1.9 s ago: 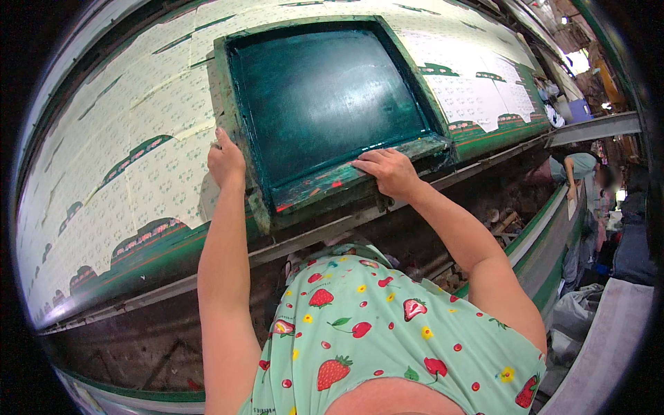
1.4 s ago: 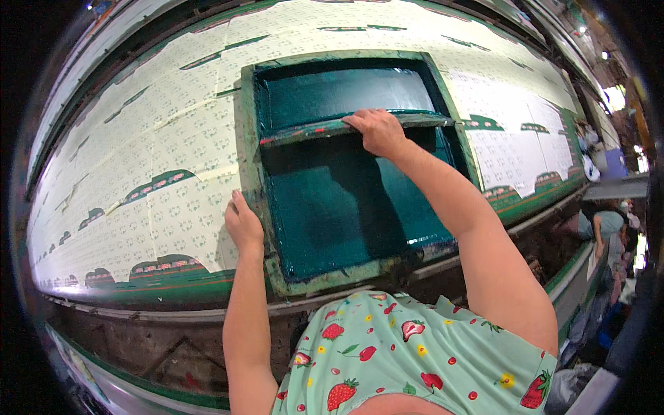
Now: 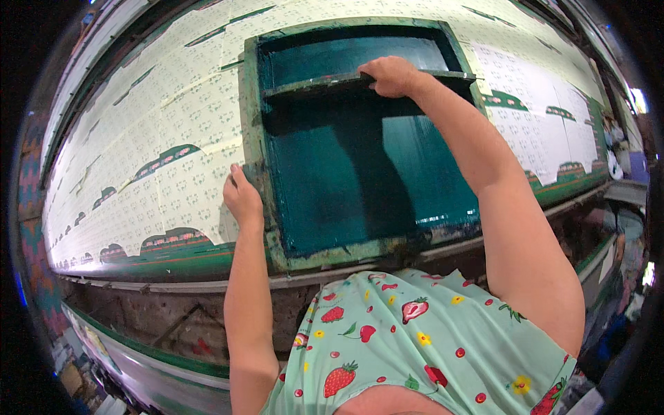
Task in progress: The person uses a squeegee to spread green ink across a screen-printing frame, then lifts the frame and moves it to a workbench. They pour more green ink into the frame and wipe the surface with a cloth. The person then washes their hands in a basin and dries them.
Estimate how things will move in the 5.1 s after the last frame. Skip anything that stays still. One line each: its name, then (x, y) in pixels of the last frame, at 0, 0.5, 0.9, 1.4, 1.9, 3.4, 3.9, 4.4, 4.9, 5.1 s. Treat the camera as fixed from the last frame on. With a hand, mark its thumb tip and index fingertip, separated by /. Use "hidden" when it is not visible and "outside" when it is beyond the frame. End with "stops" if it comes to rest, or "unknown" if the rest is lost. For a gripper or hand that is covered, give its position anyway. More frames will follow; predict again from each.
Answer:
green screen-printing frame: (365, 140) (370, 142) (375, 129) (355, 123) (389, 130) (559, 127) (568, 130) (561, 123) (552, 124) (555, 122)
paint-stained squeegee: (368, 80) (389, 196) (398, 226) (416, 228) (416, 228) (416, 228) (416, 228) (416, 228) (563, 187) (569, 184)
left hand: (232, 165)/(240, 169) (236, 155)/(246, 163) (243, 155)/(244, 156) (222, 164)/(219, 171) (222, 167)/(219, 175) (482, 105)/(484, 121) (513, 125)/(509, 127) (518, 124)/(513, 128) (518, 121)/(508, 137) (523, 117)/(509, 135)
right hand: (378, 82)/(362, 76) (402, 197)/(385, 190) (384, 244)/(385, 220) (476, 196)/(480, 178) (491, 166)/(491, 151) (591, 149)/(583, 138) (595, 152)/(587, 143) (592, 153)/(583, 143) (571, 200)/(574, 188) (576, 189)/(577, 181)

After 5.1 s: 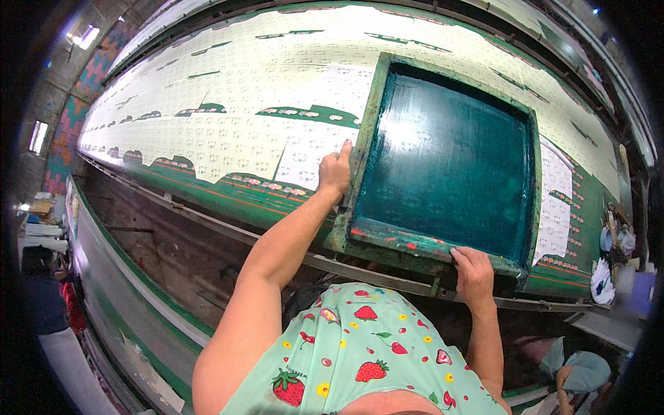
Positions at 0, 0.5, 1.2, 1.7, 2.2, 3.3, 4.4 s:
green screen-printing frame: (451, 166) (446, 171) (441, 180) (437, 181) (434, 180) (451, 172) (513, 171)
paint-stained squeegee: (436, 250) (432, 250) (456, 145) (461, 93) (464, 88) (447, 254) (472, 259)
white patterned fabric piece: (557, 171) (557, 171) (557, 171) (557, 171) (557, 171) (557, 171) (542, 167)
left hand: (346, 142)/(347, 166) (353, 143)/(349, 158) (338, 149)/(336, 152) (325, 154)/(322, 156) (324, 154)/(322, 155) (338, 133)/(332, 140) (524, 211)/(544, 188)
right hand: (458, 266)/(453, 251) (448, 261)/(438, 247) (458, 151)/(449, 138) (465, 98)/(456, 87) (472, 98)/(463, 90) (423, 258)/(438, 246) (570, 166)/(569, 167)

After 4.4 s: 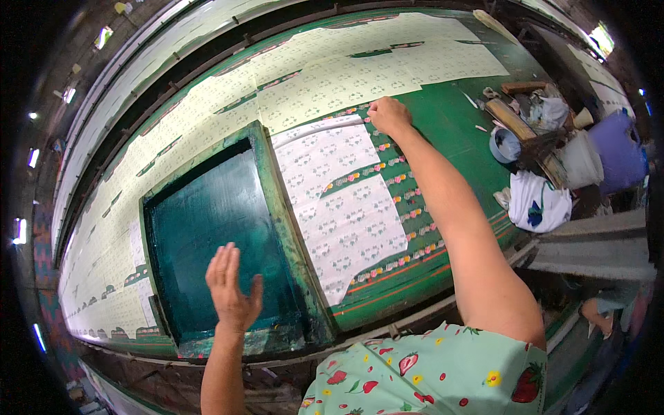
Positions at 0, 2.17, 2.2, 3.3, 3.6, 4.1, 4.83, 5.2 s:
green screen-printing frame: (223, 244) (223, 244) (223, 244) (225, 261) (224, 256) (217, 266) (217, 305) outside
left hand: (251, 276)/(236, 249) (315, 156)/(287, 137) (314, 158)/(286, 137) (163, 301)/(165, 301) (155, 286)/(164, 294) (152, 293)/(167, 301) (125, 252)/(148, 249) (115, 242)/(162, 242)
right hand: (370, 113)/(372, 113) (396, 189)/(394, 180) (391, 202)/(388, 194) (331, 293)/(331, 281) (332, 292)/(332, 279) (335, 311)/(333, 284) outside outside

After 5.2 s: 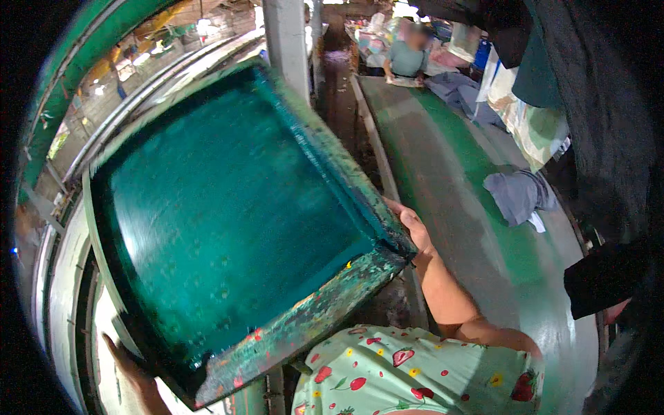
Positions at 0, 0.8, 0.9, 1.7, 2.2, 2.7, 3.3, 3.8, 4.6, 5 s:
green screen-printing frame: (233, 223) (415, 174) (422, 175) (424, 142) (445, 129) (438, 102) (441, 88) (414, 69) (399, 62) (403, 62)
left hand: (102, 331)/(127, 319) (298, 146)/(304, 170) (312, 138)/(315, 165) (365, 97)/(365, 117) (400, 84)/(401, 101) (400, 73)/(406, 88) (398, 67)/(402, 79) (378, 58)/(385, 66) (371, 45)/(377, 51) (373, 48)/(381, 54)
right hand: (404, 210)/(376, 198) (534, 274)/(527, 258) (532, 283)/(527, 268) (532, 268)/(532, 255) (531, 259)/(532, 250) (523, 214)/(531, 214) (499, 174)/(514, 182) (482, 124)/(490, 129) (474, 111)/(484, 120) (461, 115)/(474, 122)

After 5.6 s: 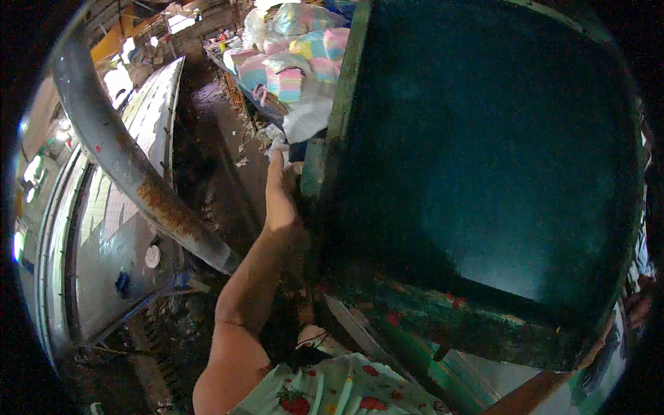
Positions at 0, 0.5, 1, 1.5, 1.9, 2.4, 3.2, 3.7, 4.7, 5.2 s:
green screen-printing frame: (482, 182) (307, 83) (276, 69) (272, 54) (241, 64) (203, 77) (168, 98) (166, 88) (182, 68) (179, 67)
left hand: (274, 147)/(317, 155) (195, 133)/(222, 136) (188, 138)/(209, 136) (185, 129)/(200, 129) (193, 122)/(204, 126) (170, 127)/(179, 131) (145, 128)/(151, 133) (139, 114)/(143, 121) (150, 95)/(152, 99) (154, 86)/(155, 91)
right hand: (606, 342)/(610, 307) (560, 165)/(563, 140) (460, 16)/(452, 14) (362, 7)/(362, 5) (293, 15)/(292, 14) (245, 28)/(241, 28) (200, 64)/(198, 66) (193, 62)/(192, 64) (205, 50)/(204, 52) (199, 54)/(199, 55)

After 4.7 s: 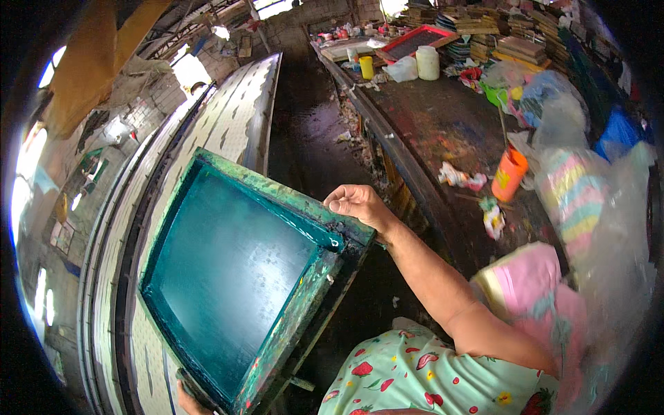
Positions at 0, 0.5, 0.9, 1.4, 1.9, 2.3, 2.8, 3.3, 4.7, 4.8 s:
green screen-printing frame: (239, 280) (236, 184) (254, 127) (259, 100) (264, 81) (271, 67) (282, 50) (310, 34) (340, 39) (339, 41)
left hand: (173, 375)/(184, 369) (171, 276)/(181, 278) (190, 188)/(199, 192) (207, 143)/(213, 148) (224, 112)/(228, 116) (237, 83)/(240, 87) (248, 59)/(248, 63) (283, 30)/(284, 33) (336, 33)/(338, 35) (336, 34)/(338, 37)
right hand: (330, 205)/(326, 206) (297, 135)/(296, 136) (308, 96)/(307, 97) (297, 78)/(296, 79) (293, 62)/(293, 63) (298, 55)/(297, 56) (306, 46)/(307, 46) (326, 43)/(330, 44) (336, 46)/(341, 49) (337, 47)/(342, 49)

